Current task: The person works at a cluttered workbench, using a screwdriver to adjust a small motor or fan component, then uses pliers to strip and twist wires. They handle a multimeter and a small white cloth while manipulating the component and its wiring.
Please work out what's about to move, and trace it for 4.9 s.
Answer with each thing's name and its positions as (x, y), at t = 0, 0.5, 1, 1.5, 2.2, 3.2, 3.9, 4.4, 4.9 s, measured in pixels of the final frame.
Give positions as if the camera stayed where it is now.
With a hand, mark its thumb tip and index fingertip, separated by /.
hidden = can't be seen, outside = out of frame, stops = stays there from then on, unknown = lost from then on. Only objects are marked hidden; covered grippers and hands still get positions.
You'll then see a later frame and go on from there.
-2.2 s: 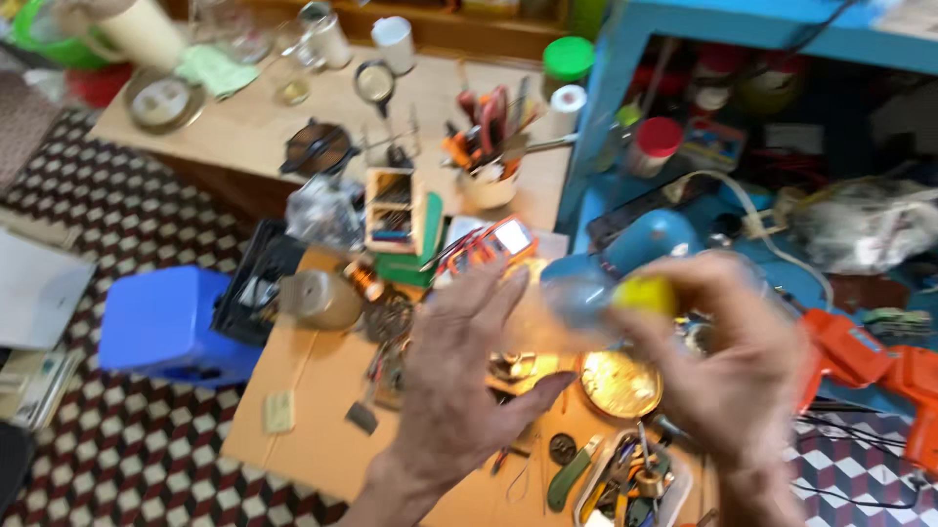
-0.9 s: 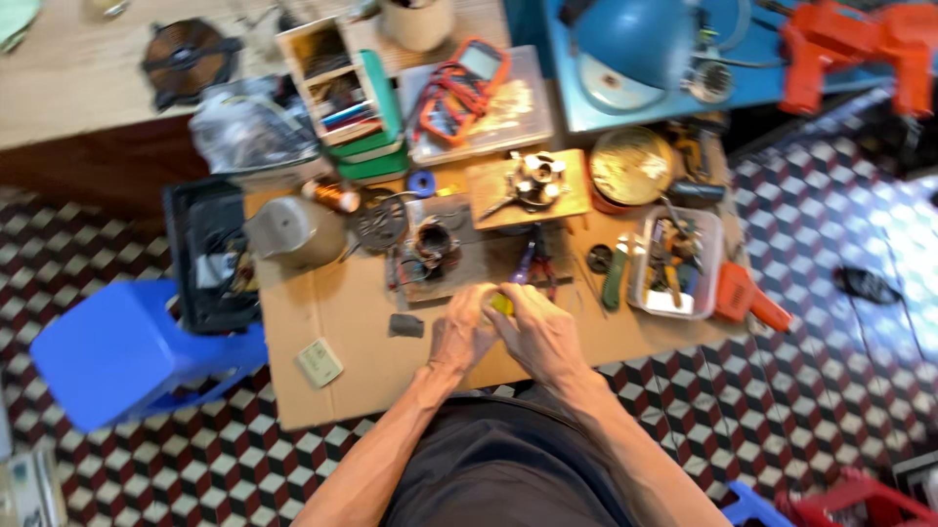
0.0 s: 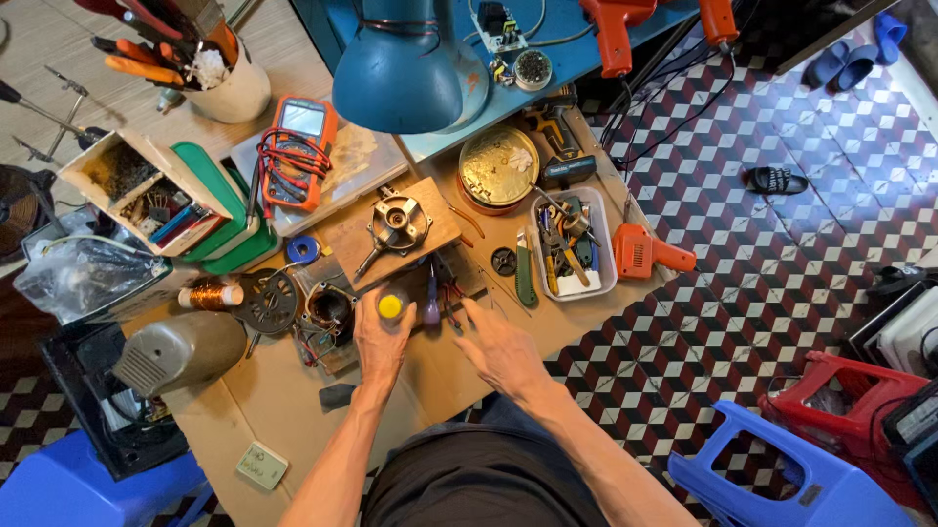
crumpled white cloth: hidden hidden hidden (529, 144) (577, 203) (602, 270) (596, 263) (593, 255) (611, 254)
left hand: (412, 305)/(385, 286) (409, 299)/(374, 286) (429, 334)/(384, 327) (512, 226)/(488, 209) (551, 210)/(558, 200) (585, 247)/(586, 249) (596, 249)/(594, 245) (589, 229)/(588, 233) (601, 230)/(608, 230)
right hand: (460, 343)/(467, 301) (546, 336)/(552, 313) (526, 141)/(524, 132) (539, 135)/(542, 135) (605, 204)/(597, 210) (656, 251)/(643, 239) (639, 250)/(623, 239) (626, 243)/(610, 244) (662, 237)/(637, 230)

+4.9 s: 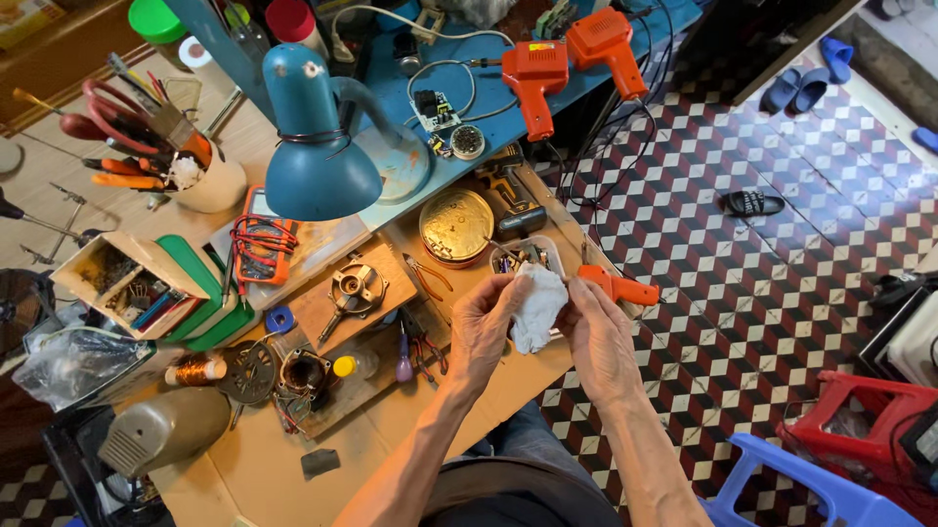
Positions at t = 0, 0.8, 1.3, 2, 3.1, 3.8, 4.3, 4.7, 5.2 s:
crumpled white cloth: (536, 306) (523, 300) (521, 302) (510, 303) (534, 302) (520, 297) (498, 311) (498, 310) (523, 265)
small white cloth scrap: hidden hidden hidden hidden hidden hidden (478, 289) (470, 303) (465, 316)
left hand: (520, 285)/(532, 283) (511, 293)/(517, 284) (513, 305)/(515, 291) (498, 275)/(506, 281) (501, 284)/(518, 279) (510, 289)/(516, 294) (489, 295)/(498, 302) (479, 304)/(487, 311) (473, 320)/(481, 333)
right hand: (579, 285)/(560, 280) (544, 302)/(545, 291) (537, 303)/(538, 296) (532, 298)/(535, 294) (532, 303)/(531, 297) (508, 315)/(529, 277) (500, 306)/(502, 299) (489, 318)/(484, 323) (521, 275)/(535, 272)

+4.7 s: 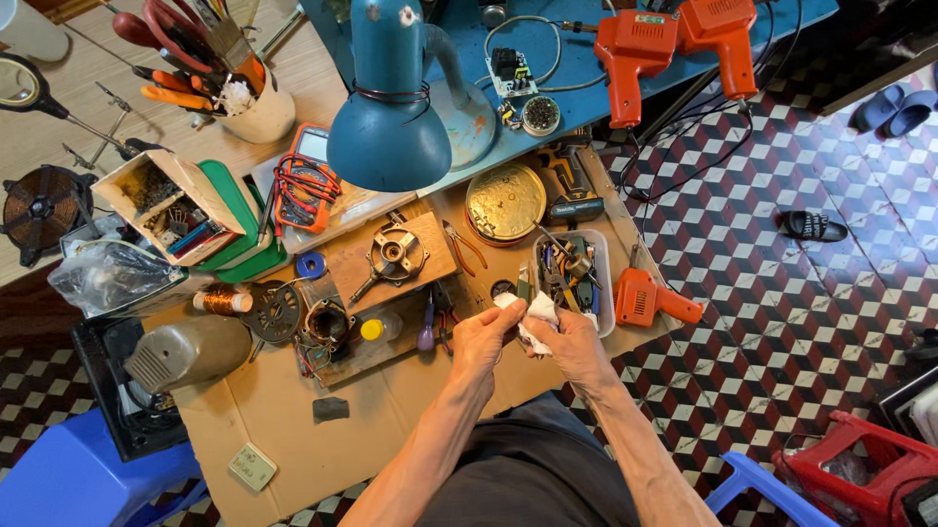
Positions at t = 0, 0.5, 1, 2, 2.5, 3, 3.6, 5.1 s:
crumpled white cloth: (539, 322) (565, 265) hidden hidden (561, 265) stops
small white cloth scrap: (506, 300) (498, 312) (479, 290) (517, 357) (562, 415) (561, 415) (564, 413) (521, 390)
left hand: (516, 305)/(522, 311) (506, 319)/(510, 333) (486, 295)/(495, 309) (514, 374)/(521, 386) (559, 417)/(556, 428) (544, 401)/(544, 398) (554, 406)/(555, 394) (484, 386)/(511, 391)
right hand: (525, 323)/(517, 325) (559, 273)/(573, 271) (554, 253)/(556, 247) (512, 363)/(504, 354) (578, 405)/(569, 399) (582, 411)/(574, 403) (586, 408)/(575, 403) (534, 396)/(530, 384)

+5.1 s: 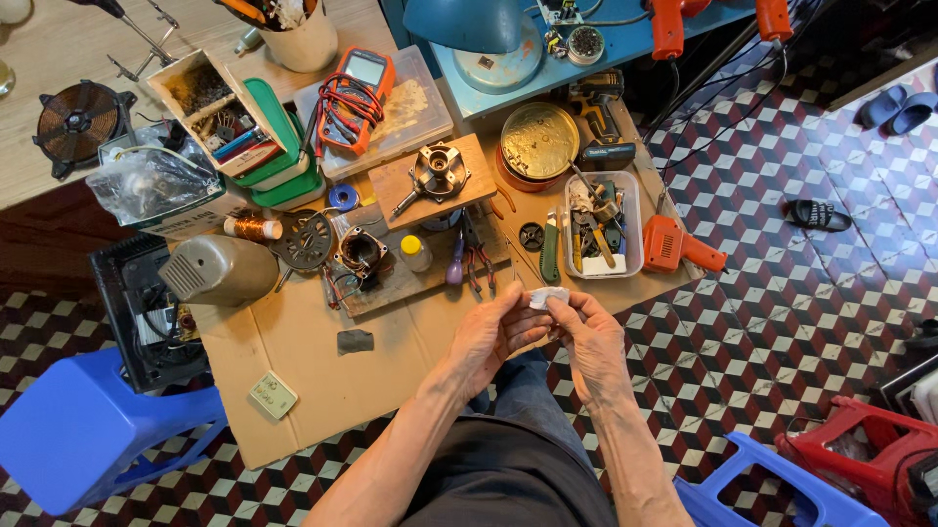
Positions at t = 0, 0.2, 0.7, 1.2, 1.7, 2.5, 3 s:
small white cloth scrap: (547, 297) (552, 302) (549, 300) (564, 301) (496, 325) (488, 275) (382, 286)
left hand: (513, 288)/(537, 299) (530, 302)/(544, 302) (517, 291)/(533, 304) (453, 259)/(512, 260) (434, 256)/(492, 236) (480, 282)/(484, 281) (380, 291)/(376, 282)
right hand: (559, 304)/(554, 297) (553, 308)/(550, 300) (554, 306)/(549, 301) (568, 309)/(575, 308) (508, 346)/(500, 323) (542, 315)/(537, 306) (548, 293)/(547, 289)

